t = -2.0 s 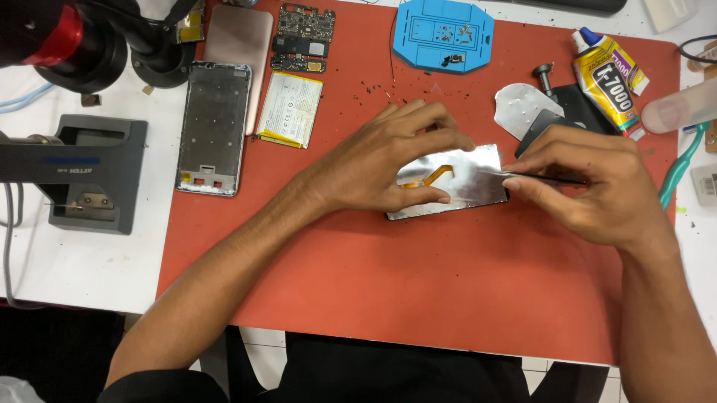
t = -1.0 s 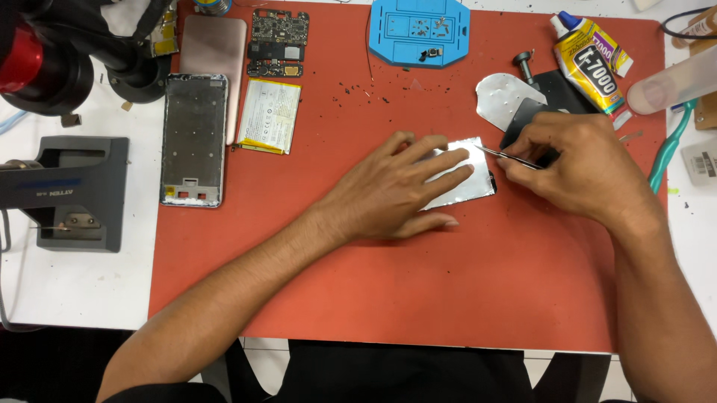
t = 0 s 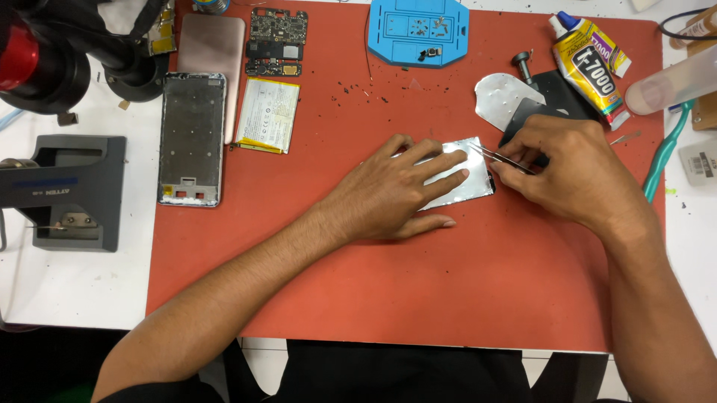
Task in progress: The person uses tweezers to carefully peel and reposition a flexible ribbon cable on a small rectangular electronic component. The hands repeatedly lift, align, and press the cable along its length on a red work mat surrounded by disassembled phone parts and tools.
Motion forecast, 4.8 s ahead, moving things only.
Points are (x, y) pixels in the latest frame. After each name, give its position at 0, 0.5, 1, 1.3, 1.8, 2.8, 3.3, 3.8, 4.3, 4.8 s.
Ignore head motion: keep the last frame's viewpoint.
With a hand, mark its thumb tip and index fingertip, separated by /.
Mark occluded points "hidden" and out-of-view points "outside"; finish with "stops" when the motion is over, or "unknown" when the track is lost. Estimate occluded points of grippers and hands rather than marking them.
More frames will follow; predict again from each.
silver phone display panel with orange ribbon cable: (443, 178) (443, 177) (443, 177) (443, 177) (443, 177) (443, 178) (443, 178) (439, 182) (434, 181) (428, 179)
left hand: (452, 221)/(460, 174) (453, 221)/(460, 174) (448, 205)/(462, 175) (451, 205)/(462, 173) (450, 204)/(461, 174) (450, 204)/(461, 174) (450, 205)/(463, 173) (449, 160)/(456, 148) (439, 152)/(428, 156) (364, 110)/(410, 86)
right hand: (497, 166)/(506, 162) (498, 161)/(509, 170) (496, 159)/(514, 170) (495, 161)/(513, 173) (494, 162)/(512, 169) (501, 157)/(510, 164) (493, 158)/(510, 167) (475, 170)/(479, 165) (482, 173)/(476, 169) (483, 187)/(484, 171)

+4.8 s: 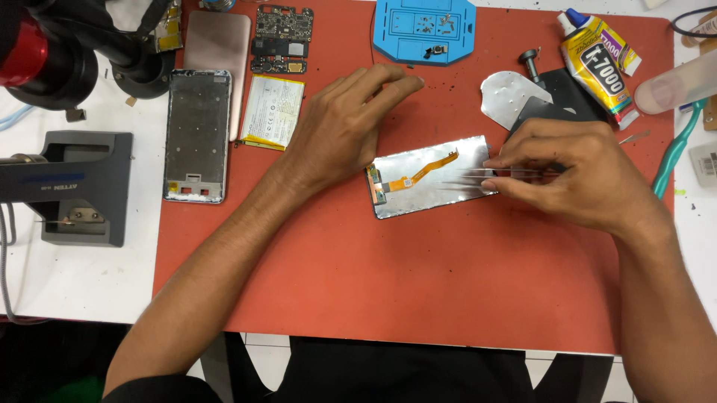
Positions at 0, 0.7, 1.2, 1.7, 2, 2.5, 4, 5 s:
metal tweezers: (529, 172) (503, 200) (496, 203) (500, 201) (497, 199) (469, 216) (447, 223) (532, 174)
left hand: (368, 107)/(415, 83) (434, 205)/(443, 155) (423, 204)/(443, 156) (422, 204)/(444, 155) (421, 203)/(443, 153) (428, 206)/(440, 154) (386, 210)/(427, 162) (397, 193)/(383, 157)
right hand: (487, 185)/(488, 169) (472, 212)/(470, 203) (460, 209)/(460, 204) (469, 209)/(465, 204) (465, 208)/(465, 205) (435, 216)/(446, 220) (417, 219)/(420, 219) (495, 198)/(499, 172)

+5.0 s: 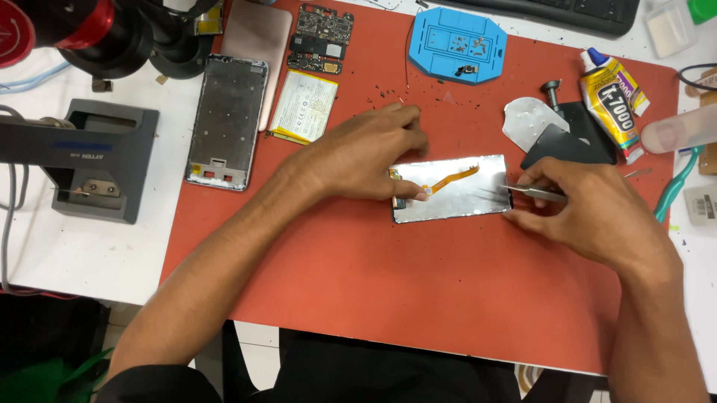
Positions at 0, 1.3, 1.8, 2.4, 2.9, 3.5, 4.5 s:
metal tweezers: (551, 196) (521, 182) (524, 159) (499, 244) (477, 263) (464, 263) (508, 258)
left hand: (421, 200)/(410, 164) (391, 239)/(380, 212) (415, 246)/(395, 221) (408, 249)/(398, 219) (399, 245)/(399, 218) (398, 241)/(400, 220) (402, 251)/(396, 218)
right hand: (513, 215)/(519, 191) (492, 170)/(503, 160) (497, 154)/(502, 141) (468, 252)/(472, 250) (452, 266)/(442, 251) (440, 255)/(446, 251) (493, 264)/(509, 272)

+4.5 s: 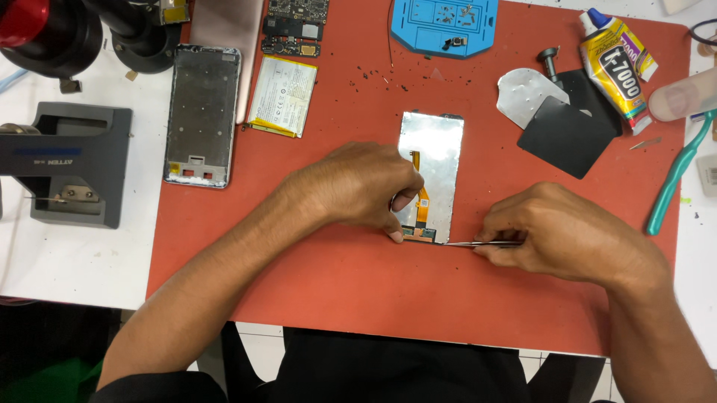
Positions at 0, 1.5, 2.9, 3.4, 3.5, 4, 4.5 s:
metal tweezers: (504, 243) (507, 239) (512, 229) (523, 216) (520, 215) (516, 226) (516, 229)
left hand: (394, 241)/(386, 208) (450, 244)/(405, 203) stops
right hand: (489, 250)/(506, 257) (485, 248)/(498, 254) (477, 252)/(485, 247) (491, 241)/(480, 244) (485, 244)/(478, 241) (492, 240)/(484, 236) (501, 238)/(502, 240)

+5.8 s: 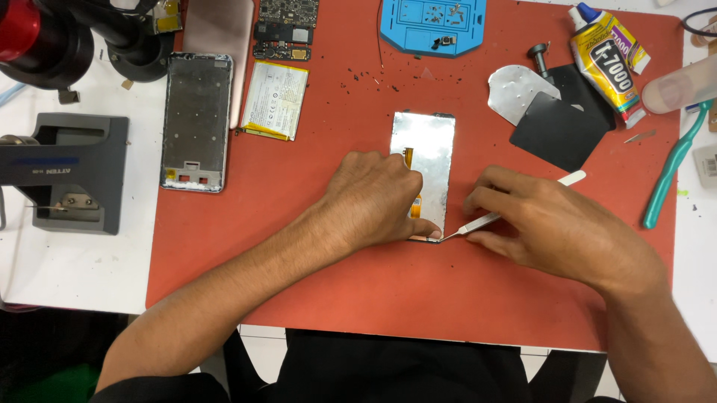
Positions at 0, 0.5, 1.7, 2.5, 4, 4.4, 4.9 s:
right hand: (478, 236)/(474, 221) (489, 225)/(481, 228) (476, 231)/(480, 227) (486, 231)/(482, 228) (485, 227)/(488, 224) (485, 230)/(483, 226) (490, 224)/(488, 226)

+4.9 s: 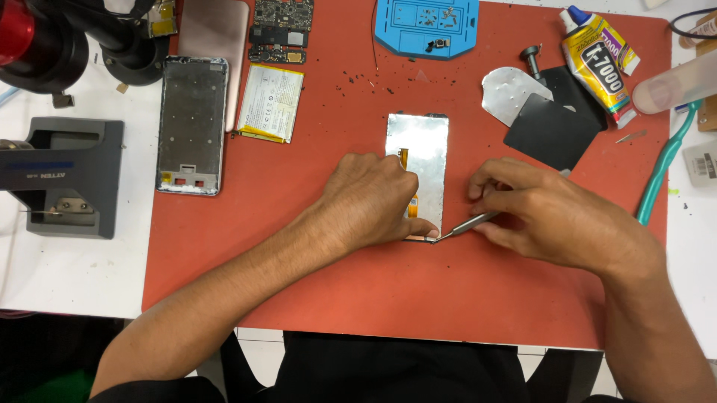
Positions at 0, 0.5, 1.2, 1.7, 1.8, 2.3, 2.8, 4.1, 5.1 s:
metal tweezers: (501, 209) (503, 209) (502, 208) (508, 216) (507, 219) (504, 230) (507, 201) (537, 186) (540, 195)
left hand: (438, 239)/(392, 200) (439, 237)/(391, 202) (437, 236)/(391, 202) (439, 236)/(391, 201) (438, 237)/(390, 202) (435, 231)/(392, 199) (433, 225)/(419, 187) (453, 184)/(455, 186) (438, 192)/(437, 198)
right hand: (486, 224)/(483, 226) (479, 236)/(471, 217) (483, 236)/(468, 221) (482, 238)/(479, 234) (484, 231)/(488, 231) (475, 235)/(488, 229) (481, 206)/(470, 207) (482, 183)/(489, 189) (476, 188)/(514, 210)

